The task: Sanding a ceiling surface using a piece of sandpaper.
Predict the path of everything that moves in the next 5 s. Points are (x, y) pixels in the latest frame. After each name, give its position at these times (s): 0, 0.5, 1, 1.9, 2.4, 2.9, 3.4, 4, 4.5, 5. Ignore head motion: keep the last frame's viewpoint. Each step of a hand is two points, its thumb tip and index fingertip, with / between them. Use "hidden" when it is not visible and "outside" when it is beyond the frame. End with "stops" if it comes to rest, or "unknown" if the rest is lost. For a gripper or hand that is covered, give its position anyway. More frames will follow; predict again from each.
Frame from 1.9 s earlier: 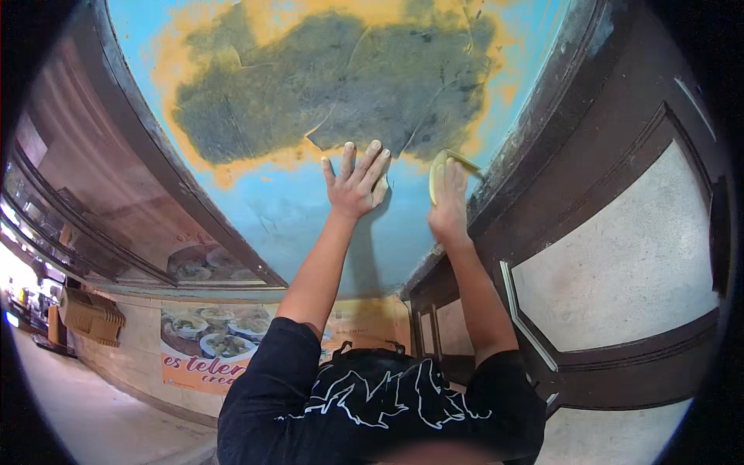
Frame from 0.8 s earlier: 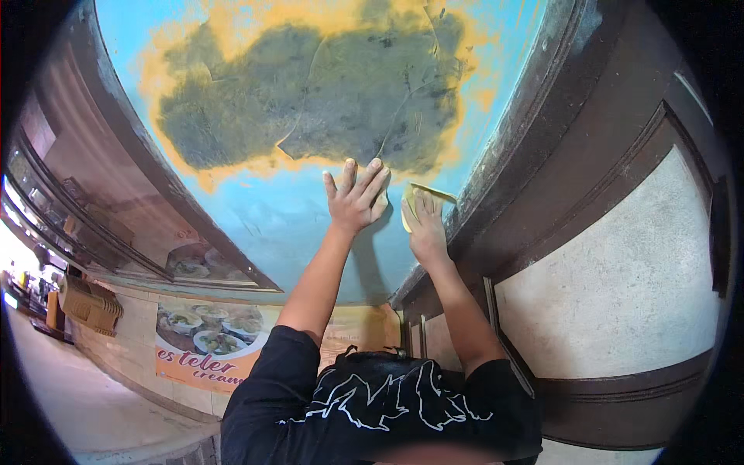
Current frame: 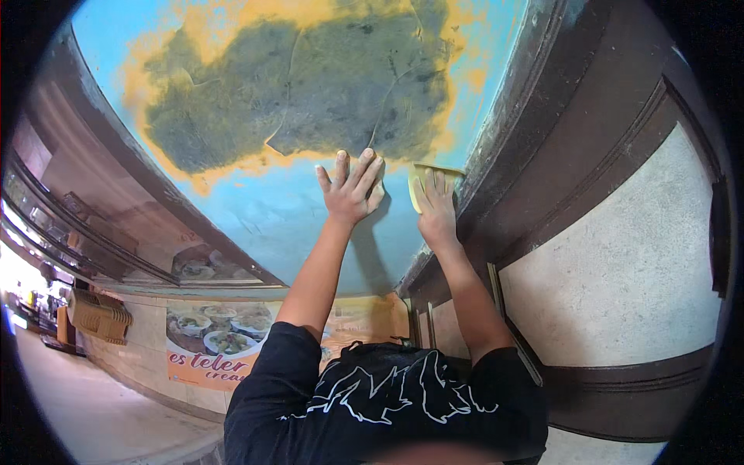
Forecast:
yellow sheet of sandpaper: (432, 186) (428, 195) (421, 197) (424, 188) (422, 202) (420, 200) (423, 192) (430, 182) (421, 195) (420, 205)
right hand: (424, 205)/(416, 180) (417, 211)/(413, 186) (412, 212)/(405, 189) (419, 204)/(407, 183) (415, 217)/(407, 195) (414, 216)/(407, 191) (415, 209)/(412, 184) (418, 202)/(415, 176) (411, 210)/(406, 186) (414, 220)/(408, 196)

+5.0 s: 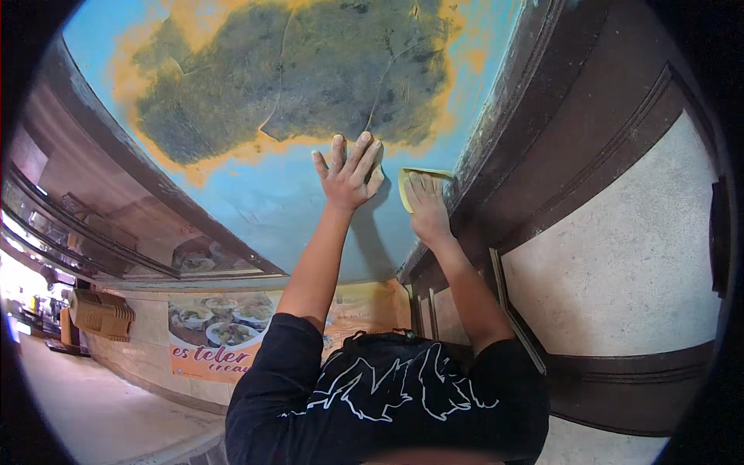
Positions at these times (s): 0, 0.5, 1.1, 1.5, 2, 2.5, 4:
yellow sheet of sandpaper: (422, 188) (420, 193) (394, 202) (400, 193) (407, 184) (384, 169) (379, 183)
right hand: (415, 204)/(409, 179) (415, 212)/(406, 188) (433, 192)/(437, 168) (428, 165)/(437, 134) (428, 159)/(440, 129) (422, 157)/(436, 130) (416, 157)/(434, 130)

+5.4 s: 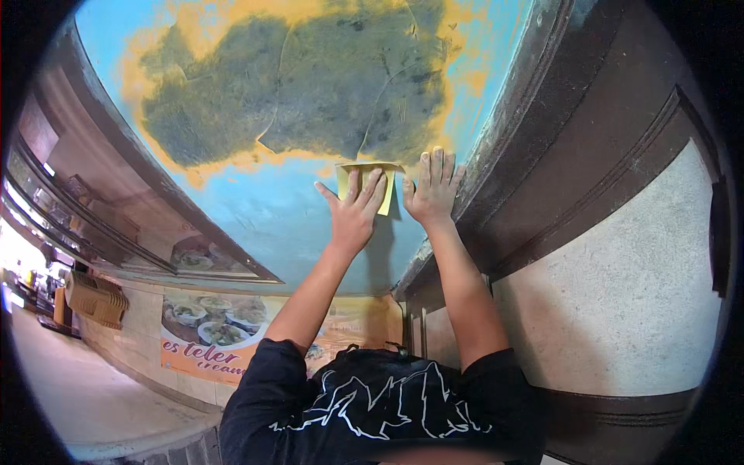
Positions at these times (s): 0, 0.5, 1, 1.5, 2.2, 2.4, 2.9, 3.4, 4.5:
yellow sheet of sandpaper: (366, 186) (373, 194) (370, 205) (367, 210) (369, 186) (365, 209) (369, 207) stops
left hand: (367, 204)/(380, 179) (372, 209)/(386, 184) (371, 221)/(384, 197) (367, 224)/(380, 199) (371, 211)/(391, 181) (365, 228)/(381, 201) (371, 228)/(388, 200) (372, 225)/(390, 196) (367, 221)/(380, 195)

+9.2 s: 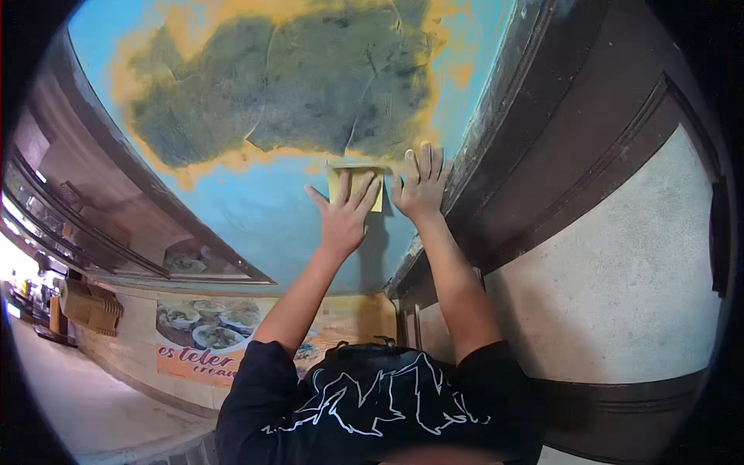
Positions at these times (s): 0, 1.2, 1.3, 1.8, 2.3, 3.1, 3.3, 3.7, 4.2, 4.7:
yellow sheet of sandpaper: (356, 187) (357, 190) (357, 186) (354, 189) (353, 195) (360, 181) (357, 204) (356, 201) (359, 205) (362, 197)
left hand: (359, 211)/(375, 179) (354, 210)/(372, 183) (354, 206)/(373, 179) (351, 210)/(367, 183) (349, 214)/(365, 189) (358, 204)/(374, 176) (355, 221)/(370, 198) (354, 219)/(368, 196) (356, 223)/(370, 199) (360, 214)/(374, 190)

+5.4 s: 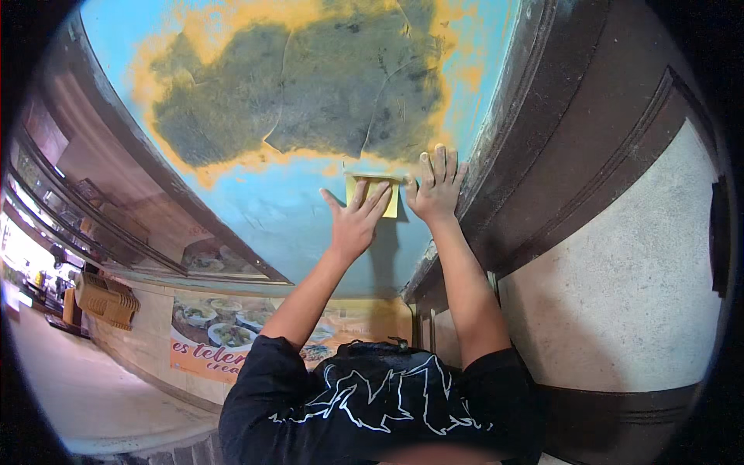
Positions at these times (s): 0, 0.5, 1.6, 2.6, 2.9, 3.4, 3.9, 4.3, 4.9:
yellow sheet of sandpaper: (373, 194) (366, 198) (367, 194) (363, 182) (358, 204) (345, 204) (333, 200) (326, 196) (324, 181)
left hand: (368, 215)/(387, 189) (362, 218)/(379, 192) (362, 211)/(379, 189) (358, 205)/(374, 180) (350, 222)/(368, 201) (338, 221)/(354, 197) (329, 219)/(341, 197) (324, 215)/(337, 190) (322, 202)/(334, 178)

